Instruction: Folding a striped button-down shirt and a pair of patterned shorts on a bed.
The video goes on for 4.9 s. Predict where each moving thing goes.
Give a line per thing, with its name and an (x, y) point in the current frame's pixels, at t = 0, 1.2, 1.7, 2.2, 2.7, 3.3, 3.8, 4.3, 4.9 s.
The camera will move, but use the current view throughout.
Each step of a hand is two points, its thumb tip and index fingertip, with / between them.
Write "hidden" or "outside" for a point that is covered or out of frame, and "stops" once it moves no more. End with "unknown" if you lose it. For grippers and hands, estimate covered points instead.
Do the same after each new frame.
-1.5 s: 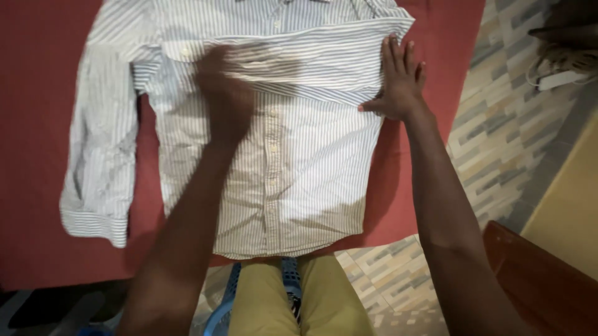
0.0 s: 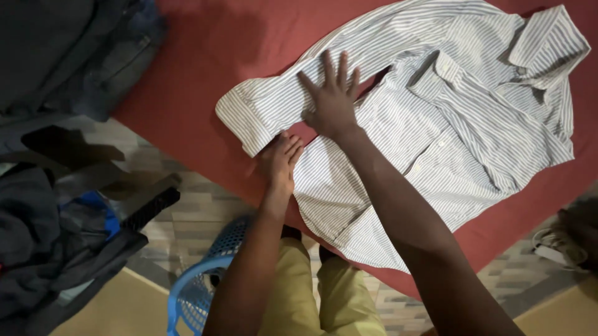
striped button-down shirt: (439, 140) (454, 156) (467, 153) (464, 150) (465, 155) (488, 170) (475, 163) (470, 157) (454, 148)
left hand: (284, 137)/(288, 134) (409, 123)/(429, 98) (416, 91)/(426, 75) (411, 90)/(423, 74) (399, 96)/(392, 85) (477, 156)/(495, 147) (505, 210)/(541, 193) (502, 204)/(537, 198) (503, 196)/(507, 184)
right hand: (306, 115)/(300, 73) (532, 193)/(520, 182) (517, 59)/(516, 59) outside outside (552, 206)/(575, 206) (544, 190)/(557, 184) (542, 194)/(556, 188) (519, 196)/(533, 194)

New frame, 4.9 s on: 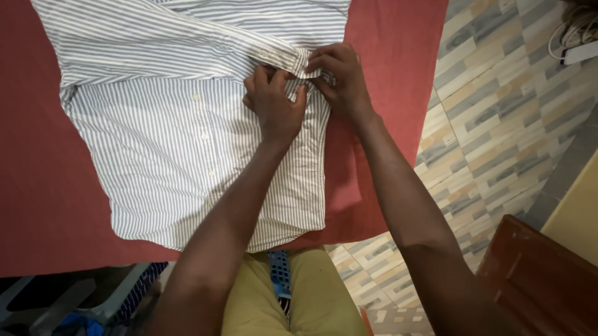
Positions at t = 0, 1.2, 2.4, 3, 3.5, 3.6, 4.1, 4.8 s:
striped button-down shirt: (198, 98) (196, 104) (203, 96) (206, 96) (209, 96) (210, 96) (214, 92) (209, 101)
left hand: (307, 91)/(296, 79) (303, 75)/(299, 69) (308, 57)/(306, 43) (304, 57)/(312, 45) (318, 50)/(316, 47) (313, 50)/(314, 48) (316, 55)/(325, 35) (301, 63)/(299, 54)
right hand: (313, 81)/(312, 72) (314, 65)/(314, 58) (321, 62)/(316, 51) (315, 60)/(322, 51) (323, 56)/(325, 49) (324, 54)/(326, 48) (325, 57)/(334, 54) (325, 84)/(326, 75)

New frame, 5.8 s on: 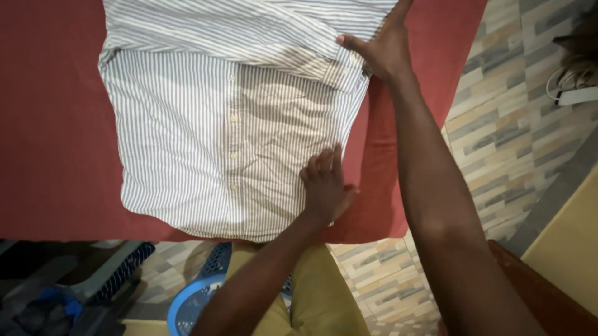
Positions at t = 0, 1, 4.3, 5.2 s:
striped button-down shirt: (235, 93) (238, 92) (236, 86) (259, 75)
left hand: (359, 183)/(337, 142) (275, 198)/(278, 183) (259, 214)/(256, 176) (241, 100)/(201, 35)
right hand: (342, 37)/outside outside unknown

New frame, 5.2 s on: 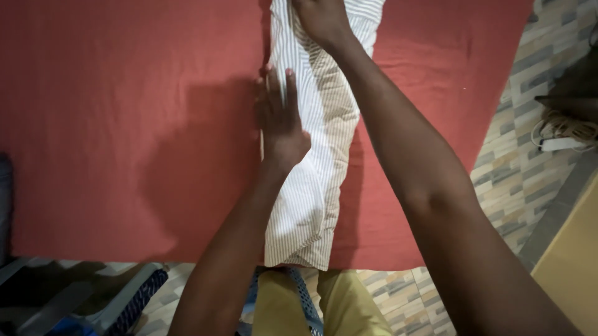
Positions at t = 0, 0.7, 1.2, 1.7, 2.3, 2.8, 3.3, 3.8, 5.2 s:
striped button-down shirt: (320, 107) (323, 102) (309, 94) (314, 92) (324, 115) (336, 113) (345, 131) (336, 128) (334, 123)
left hand: (301, 128)/(286, 73) (303, 140)/(315, 90) (308, 147)/(336, 99) (318, 144)/(341, 104) (303, 140)/(311, 101) (322, 151)/(338, 124) (326, 139)/(358, 118) (338, 185)/(349, 155) (294, 193)/(309, 176)
right hand: outside/(295, 1) outside outside (288, 20)/outside (309, 54)/(320, 19) (329, 178)/(344, 165) (335, 219)/(341, 215) (338, 215)/(350, 207) (357, 192)/(340, 179)

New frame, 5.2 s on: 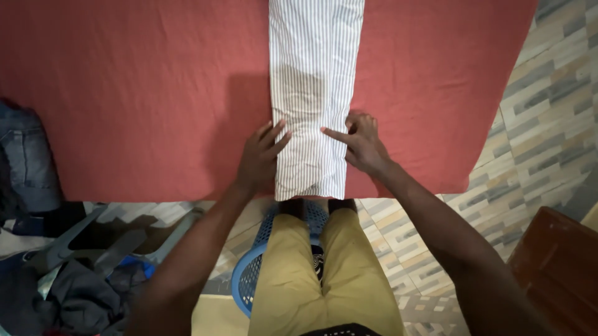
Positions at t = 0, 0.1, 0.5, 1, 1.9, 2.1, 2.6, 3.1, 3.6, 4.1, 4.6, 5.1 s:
striped button-down shirt: (313, 70) (313, 69) (318, 68) (317, 72) (304, 55) (299, 56) (294, 52) (296, 57) (295, 50) (297, 38) outside (291, 2)
left hand: (278, 151)/(289, 132) (274, 153)/(288, 136) (283, 171)/(294, 145) (280, 145)/(294, 132) (269, 139)/(270, 133) (272, 131)/(262, 138) (294, 127)/(291, 101) (235, 96)/(241, 62) (265, 105)/(276, 80) (267, 88)/(274, 62) (246, 27)/(244, 23) (245, 5)/(234, 1)
right hand: (348, 145)/(323, 132) (348, 145)/(323, 132) (353, 148)/(325, 139) (344, 152)/(325, 134) (339, 140)/(342, 134) (335, 128)/(352, 141) (313, 130)/(313, 113) (349, 101)/(328, 81) (335, 96)/(315, 67) (341, 77)/(335, 57) (342, 27)/(353, 10) outside

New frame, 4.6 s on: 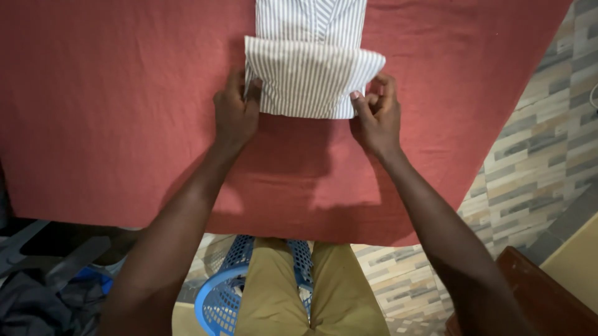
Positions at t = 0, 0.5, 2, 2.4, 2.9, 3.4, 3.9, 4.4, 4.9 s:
striped button-down shirt: (310, 58) (309, 62) (325, 51) (319, 127) (318, 129) (311, 119) (312, 75) (293, 85) (293, 81)
left hand: (257, 79)/(255, 71) (261, 61)/(248, 51) (258, 77)/(297, 47) (271, 186)/(292, 143) (307, 89)/(324, 81) (281, 61)/(319, 67) (280, 102)/(269, 72) (269, 109)/(261, 107) (294, 84)/(277, 46)
right hand: (356, 91)/(369, 75) (366, 53)/(374, 44) (364, 104)/(349, 58) (354, 191)/(338, 145) (366, 183)/(332, 155) (348, 159)/(337, 130) (347, 73)/(351, 86) (323, 86)/(341, 54) (292, 95)/(288, 59)

